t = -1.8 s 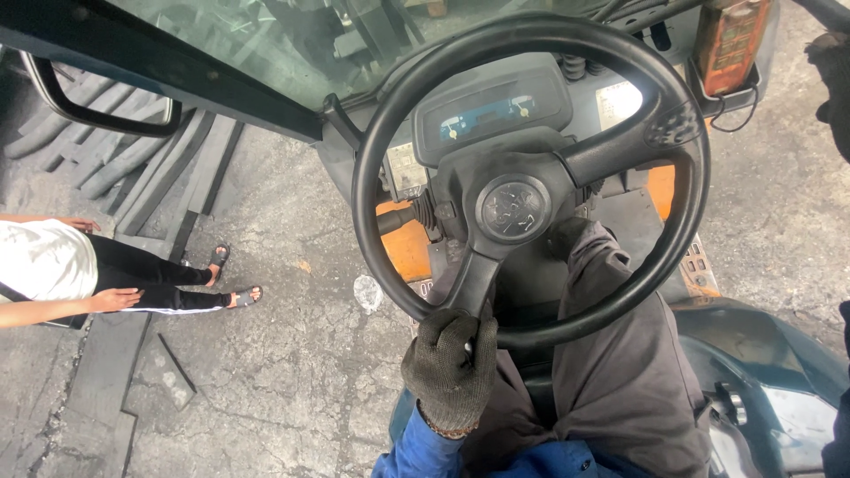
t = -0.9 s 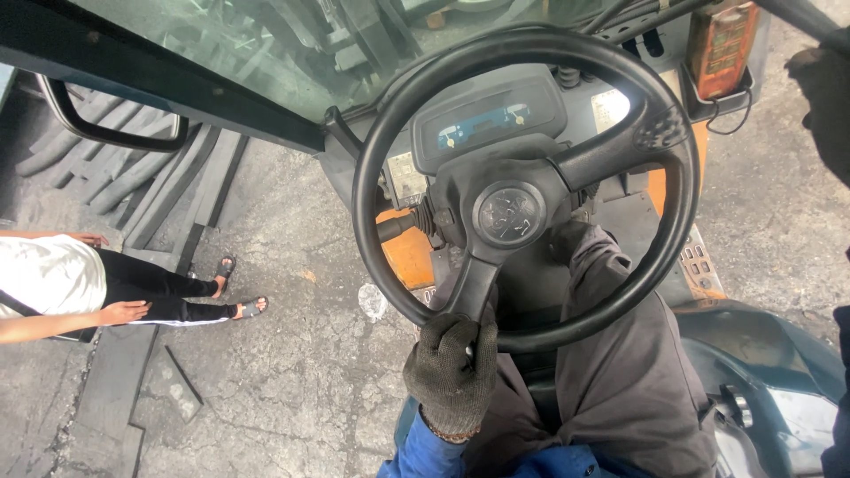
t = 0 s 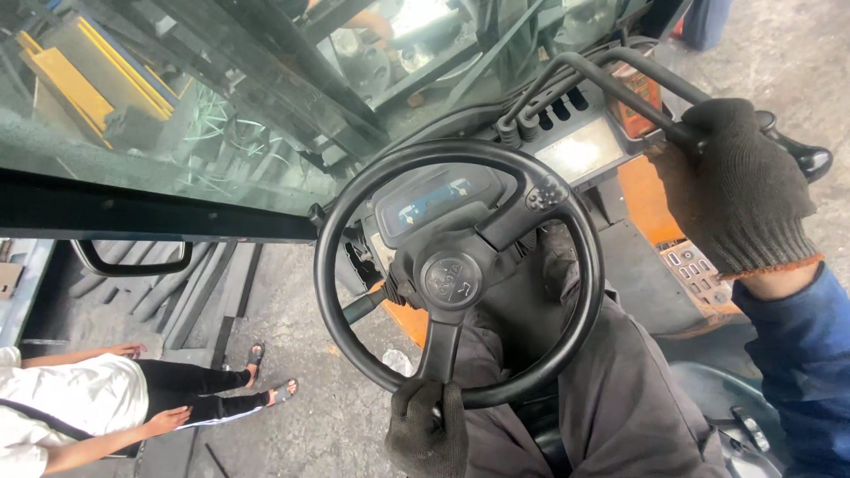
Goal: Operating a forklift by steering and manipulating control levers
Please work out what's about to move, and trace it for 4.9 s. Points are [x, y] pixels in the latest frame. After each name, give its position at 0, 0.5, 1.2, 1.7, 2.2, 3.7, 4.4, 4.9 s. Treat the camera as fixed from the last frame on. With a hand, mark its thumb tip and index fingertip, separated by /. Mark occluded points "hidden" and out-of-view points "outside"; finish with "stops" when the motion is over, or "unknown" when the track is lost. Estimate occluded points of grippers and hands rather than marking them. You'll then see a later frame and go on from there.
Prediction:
shorter bent hydraulic lever: [627, 94] [624, 89] [640, 167] [644, 188] stops
right hand: [649, 143]/[705, 124] [648, 134]/[700, 118] [691, 251]/[699, 267] [694, 278]/[709, 299] [698, 279]/[713, 263] [701, 281]/[711, 277] [696, 282]/[707, 304] [697, 282]/[708, 296]

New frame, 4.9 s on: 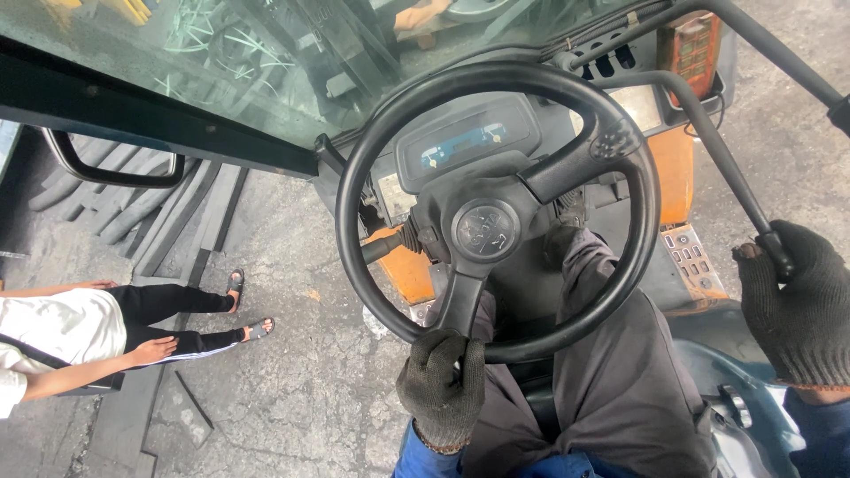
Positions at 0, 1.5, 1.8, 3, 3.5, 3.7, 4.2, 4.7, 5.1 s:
shorter bent hydraulic lever: [712, 141] [714, 144] [714, 142] [723, 130] [722, 110] [721, 103] [720, 87] [725, 89] [730, 86]
left hand: [476, 337]/[466, 345] [478, 337]/[467, 346] [478, 338]/[468, 346] [477, 339]/[464, 343] [356, 342]/[372, 315] [315, 272]/[322, 253] [362, 259]/[366, 251] [459, 354]/[449, 332] [412, 325]/[421, 321]
right hand: [749, 245]/[755, 261] [750, 248]/[755, 255] [751, 247]/[758, 254] [754, 222]/[778, 272] unknown

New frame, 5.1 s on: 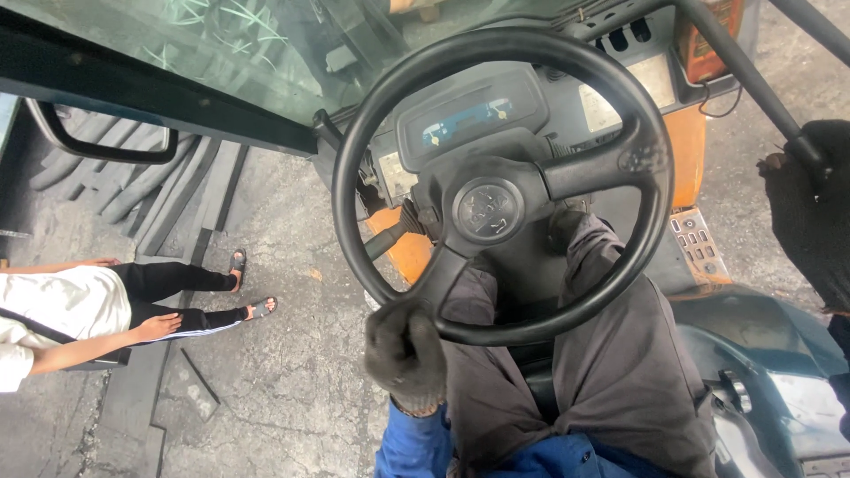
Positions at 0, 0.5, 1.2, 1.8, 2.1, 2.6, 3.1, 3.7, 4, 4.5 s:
shorter bent hydraulic lever: [741, 66] [721, 57] [748, 63] [729, 72] [741, 83] [730, 128] [721, 138] [738, 122] [716, 130] [714, 118]
black direction selector stalk: [384, 240] [384, 240] [384, 240] [384, 240] [384, 240] [384, 240] [384, 240] [396, 230] [382, 211] [381, 207]
left hand: [411, 311]/[420, 307] [379, 68]/[384, 127] [466, 324]/[463, 325] [655, 311]/[626, 325] [453, 303]/[425, 310] [465, 317]/[444, 326] [478, 329]/[461, 333] [383, 240]/[383, 225] [358, 208]/[357, 198] [602, 322]/[629, 316]
right hand: [775, 151]/[797, 145] [755, 145]/[778, 165] [776, 140]/[795, 148] [761, 161]/[788, 201] [771, 175]/[793, 175] [755, 237]/[772, 240] [745, 244]/[788, 284] [763, 233]/[794, 266] [747, 236]/[767, 268] [745, 234]/[770, 215]

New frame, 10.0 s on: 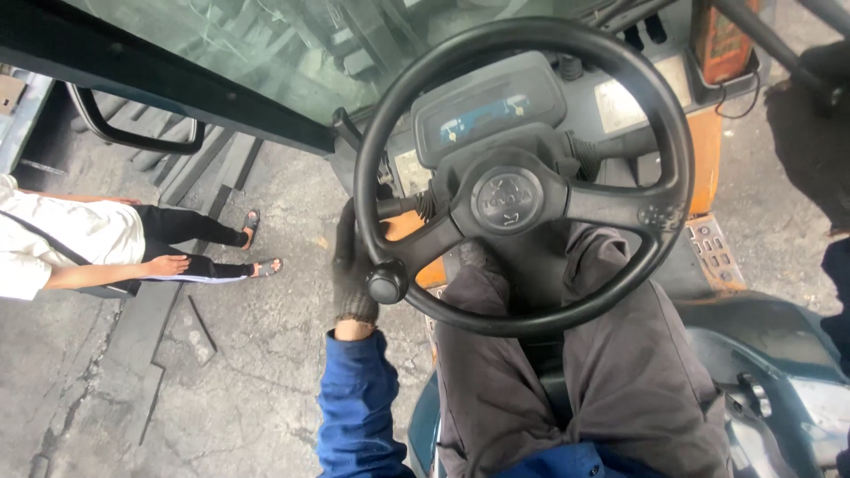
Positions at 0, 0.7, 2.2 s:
shorter bent hydraulic lever: [757, 29] [739, 30] hidden
longer hydraulic lever with black grip: [826, 13] [815, 6] outside
left hand: [363, 229]/[355, 203] [382, 233]/[368, 222] [417, 272]/[423, 273]
right hand: [784, 84]/[802, 64] [776, 90]/[797, 64] outside/[773, 3]

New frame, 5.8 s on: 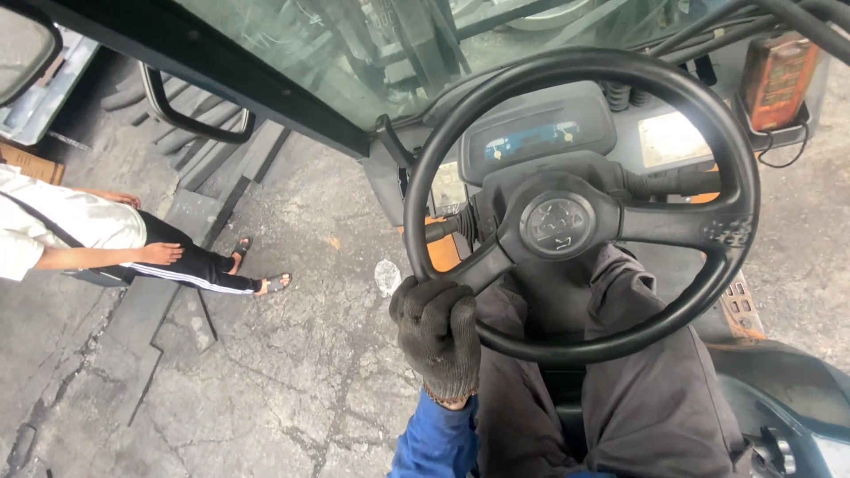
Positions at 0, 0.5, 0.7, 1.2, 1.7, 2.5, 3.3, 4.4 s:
black steering wheel: [576, 207] [570, 209] [568, 208] [562, 213] [564, 214] [562, 216] stops
shorter bent hydraulic lever: hidden hidden hidden [785, 97] [786, 167] [780, 172] stops
left hand: [461, 297]/[466, 294] [458, 302]/[465, 301] [457, 301]/[465, 301] [448, 303]/[457, 301] [447, 303]/[458, 304] [446, 304]/[458, 304] [442, 304]/[455, 305] [440, 307]/[453, 306]

